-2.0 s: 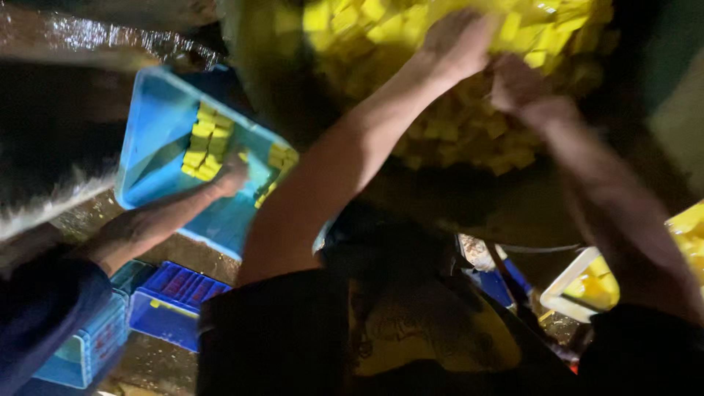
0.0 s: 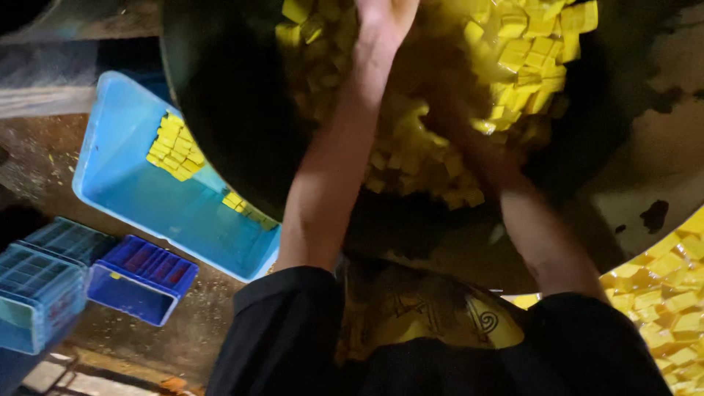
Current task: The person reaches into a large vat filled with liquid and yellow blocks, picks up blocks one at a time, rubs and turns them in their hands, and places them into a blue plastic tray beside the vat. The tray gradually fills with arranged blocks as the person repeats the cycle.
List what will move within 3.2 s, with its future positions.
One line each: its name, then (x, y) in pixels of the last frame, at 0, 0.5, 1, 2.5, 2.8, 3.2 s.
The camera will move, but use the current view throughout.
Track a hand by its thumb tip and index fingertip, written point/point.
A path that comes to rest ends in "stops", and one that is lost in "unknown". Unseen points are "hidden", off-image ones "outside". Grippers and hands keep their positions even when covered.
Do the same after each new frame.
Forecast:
right hand: (416, 80)/(417, 69) (399, 77)/(395, 69) (377, 77)/(366, 67) (238, 182)/(237, 166) (228, 203)/(223, 182) (443, 117)/(457, 99)

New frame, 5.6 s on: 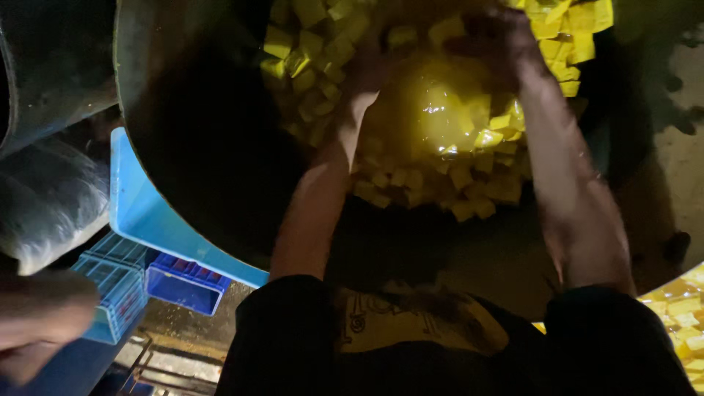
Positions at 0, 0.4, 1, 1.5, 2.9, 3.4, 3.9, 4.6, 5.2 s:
stack of yellow tofu blocks: hidden (430, 38) (337, 71) (233, 108) (248, 148) hidden hidden hidden hidden
left hand: (385, 15)/(405, 13) (409, 8)/outside unknown
right hand: (467, 27)/(457, 20) (435, 43)/(446, 24) (333, 61)/(337, 42) (325, 89)/(332, 80) (232, 172)/(229, 146) (245, 197)/(238, 173) (439, 143)/(439, 123) (423, 39)/(427, 22) (424, 20)/(432, 9)

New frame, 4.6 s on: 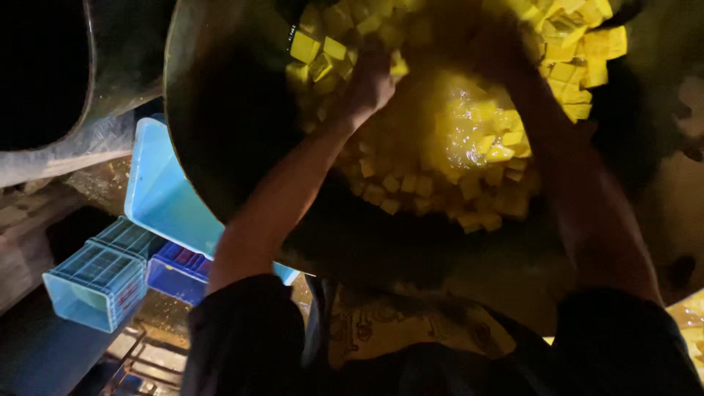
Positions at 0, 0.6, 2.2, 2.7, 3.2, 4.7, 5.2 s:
stack of yellow tofu blocks: hidden hidden (257, 106) (231, 171) (275, 227) hidden hidden
small bunch of yellow tofu blocks: hidden hidden hidden (261, 232) (263, 212) hidden hidden
left hand: (410, 59)/(401, 50) (431, 16)/(429, 19) (196, 109)/(206, 86) (207, 177)/(202, 146) (256, 198)/(265, 179) (318, 164)/(309, 162) (264, 190)/(239, 186)
right hand: (450, 45)/(455, 28) (454, 25)/(463, 15) (322, 54)/(323, 25) (265, 247)/(249, 217) (267, 255)/(232, 225) (256, 182)/(254, 167) (270, 217)/(260, 198)

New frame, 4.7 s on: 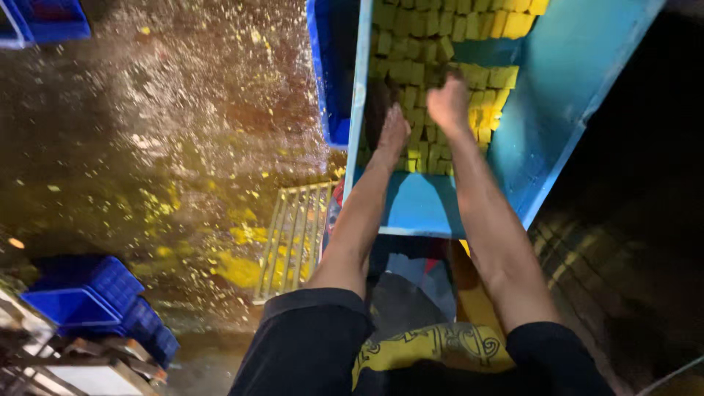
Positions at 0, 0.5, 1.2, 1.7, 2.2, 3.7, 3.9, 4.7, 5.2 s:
stack of yellow tofu blocks: hidden hidden hidden hidden hidden outside outside (473, 188) (432, 156)
left hand: (414, 109)/(402, 95) (429, 98)/(423, 60) (582, 214)/(591, 209) (586, 188)/(591, 180) (624, 180)/(625, 172) outside outside (457, 146)/(488, 157) (432, 129)/(427, 131)
right hand: (421, 75)/(431, 56) (468, 159)/(478, 128) (550, 233)/(555, 223) (658, 211)/(663, 199) unknown

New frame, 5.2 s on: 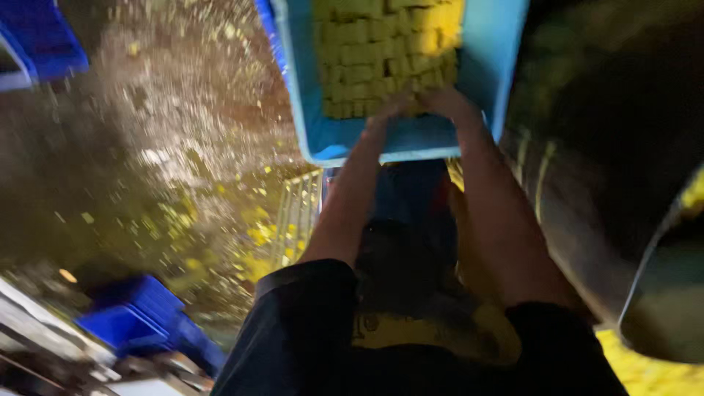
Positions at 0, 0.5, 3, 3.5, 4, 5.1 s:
stack of yellow tofu blocks: hidden hidden hidden hidden outside (344, 105)
left hand: (411, 73)/(409, 79) (640, 146)/(665, 114) unknown
right hand: (400, 98)/(408, 89) (672, 242)/outside (648, 113)/(659, 98) (583, 108)/(592, 93) (676, 145)/(703, 104) (329, 108)/(332, 95)

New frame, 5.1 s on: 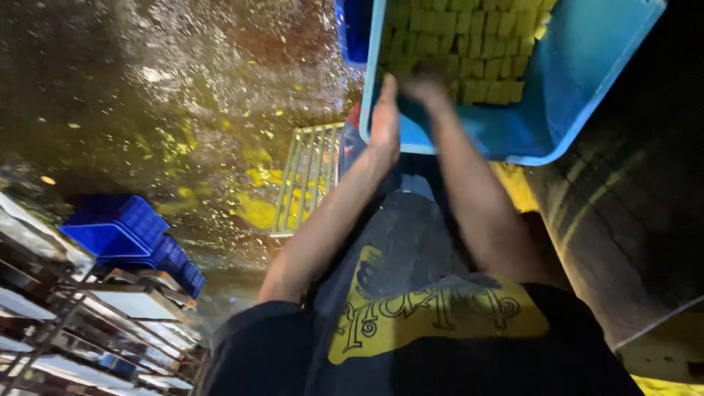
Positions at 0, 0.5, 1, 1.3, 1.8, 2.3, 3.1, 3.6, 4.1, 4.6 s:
stack of yellow tofu blocks: hidden hidden hidden hidden hidden hidden (690, 108) outside outside outside
left hand: (390, 72)/(393, 75) (431, 53)/(429, 43) unknown
right hand: (390, 76)/(394, 60) (465, 111)/(466, 85) (649, 200)/(670, 192) (605, 166)/(621, 158) unknown

